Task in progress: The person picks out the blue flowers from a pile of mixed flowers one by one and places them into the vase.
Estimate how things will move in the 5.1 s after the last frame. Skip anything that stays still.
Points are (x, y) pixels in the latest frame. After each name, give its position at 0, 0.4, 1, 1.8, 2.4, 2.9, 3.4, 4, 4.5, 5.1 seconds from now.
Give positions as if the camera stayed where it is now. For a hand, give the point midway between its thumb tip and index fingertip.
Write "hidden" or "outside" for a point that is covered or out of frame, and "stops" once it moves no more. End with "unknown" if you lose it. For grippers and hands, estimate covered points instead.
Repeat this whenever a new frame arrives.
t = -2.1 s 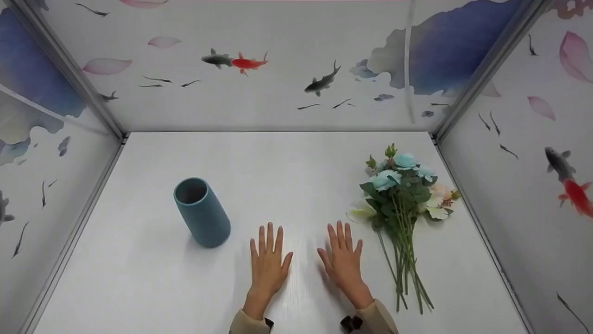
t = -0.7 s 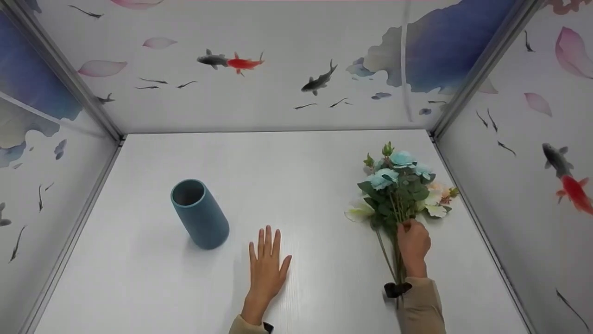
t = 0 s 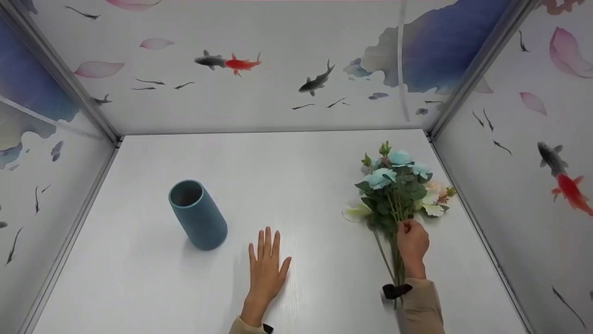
teal ceramic vase: (198, 216) (198, 216) (198, 216) (198, 216) (198, 216) (198, 215) (202, 216) (220, 222) (239, 229) (245, 231)
blue flower stem: (392, 193) (392, 193) (393, 194) (400, 181) (396, 180) (385, 184) (379, 185) (375, 185) (372, 186) (370, 185)
left hand: (289, 245) (290, 246) (291, 246) (236, 228) (194, 215) (199, 211) (202, 213) (221, 221) (239, 228) (248, 230)
right hand: (403, 224) (404, 233) (407, 238) (411, 221) (401, 219) (388, 221) (378, 222) (373, 222) (368, 221) (363, 221)

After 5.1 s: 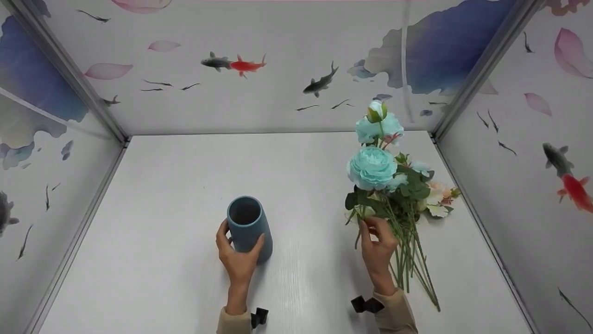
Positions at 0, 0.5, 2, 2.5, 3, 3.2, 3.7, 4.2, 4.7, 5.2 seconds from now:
blue flower stem: (372, 185) (363, 179) (300, 183) (295, 178) (244, 137) (221, 119) (223, 127) (230, 146) (239, 159) (224, 165)
left hand: (252, 228) (253, 229) (299, 225) (293, 225) (262, 201) (253, 190) (249, 194) (250, 207) (249, 214) (245, 216)
right hand: (366, 221) (352, 213) (296, 218) (294, 222) (314, 222) (319, 222) (332, 223) (353, 225) (389, 225) (406, 233)

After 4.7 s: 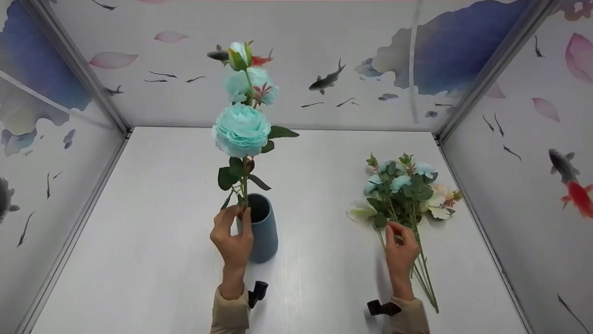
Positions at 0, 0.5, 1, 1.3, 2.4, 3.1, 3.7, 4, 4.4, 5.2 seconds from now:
blue flower stem: (245, 154) (229, 159) (227, 167) (239, 174) (234, 182) stops
blue flower stem: (397, 197) (397, 197) (397, 197) (398, 197) (397, 196) (395, 193) (391, 182) (391, 176) (389, 172) (384, 168)
left hand: (253, 209) (248, 211) (251, 212) (255, 215) (254, 219) (250, 222) (268, 228) (274, 229) (279, 231) (279, 231)
right hand: (391, 226) (408, 234) (409, 239) (406, 238) (404, 237) (406, 232) (403, 226) (402, 223) (397, 222) (388, 219)

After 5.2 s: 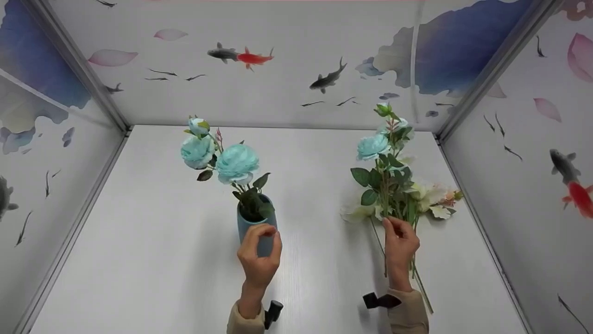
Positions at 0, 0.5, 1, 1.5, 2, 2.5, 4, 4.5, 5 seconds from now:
blue flower stem: (386, 168) (382, 166) (374, 164) (362, 163) (356, 164) (348, 168) (325, 185) stops
left hand: (280, 231) (287, 233) (294, 234) (299, 234) (302, 235) (305, 235) (317, 239) stops
right hand: (389, 219) (382, 218) (375, 217) (365, 216) (359, 216) (352, 218) (320, 231) (317, 233) (315, 234)

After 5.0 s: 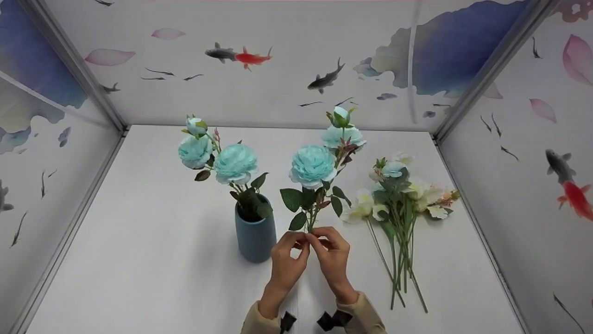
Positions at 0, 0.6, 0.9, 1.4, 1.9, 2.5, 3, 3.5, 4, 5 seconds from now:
blue flower stem: (321, 186) (314, 184) (311, 182) (304, 175) (298, 165) (285, 148) (272, 133) (250, 120) (229, 114) (226, 116)
left hand: (313, 239) (308, 237) (305, 236) (299, 231) (294, 224) (288, 214) (278, 206) (268, 198) (261, 190) (253, 190)
right hand: (313, 234) (324, 231) (335, 230) (365, 228) (385, 232) (393, 234) (401, 237) stops

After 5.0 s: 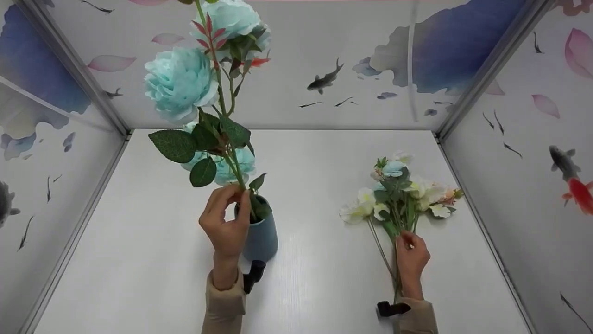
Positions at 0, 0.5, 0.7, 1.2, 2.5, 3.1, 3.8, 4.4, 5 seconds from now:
blue flower stem: (222, 119) (229, 133) (230, 136) (231, 143) (231, 152) (234, 154) (241, 170) (233, 176) (239, 183)
blue flower stem: (397, 190) (397, 190) (397, 190) (396, 190) (400, 189) (405, 185) (411, 183) stops
left hand: (250, 192) (253, 200) (252, 202) (252, 206) (252, 211) stops

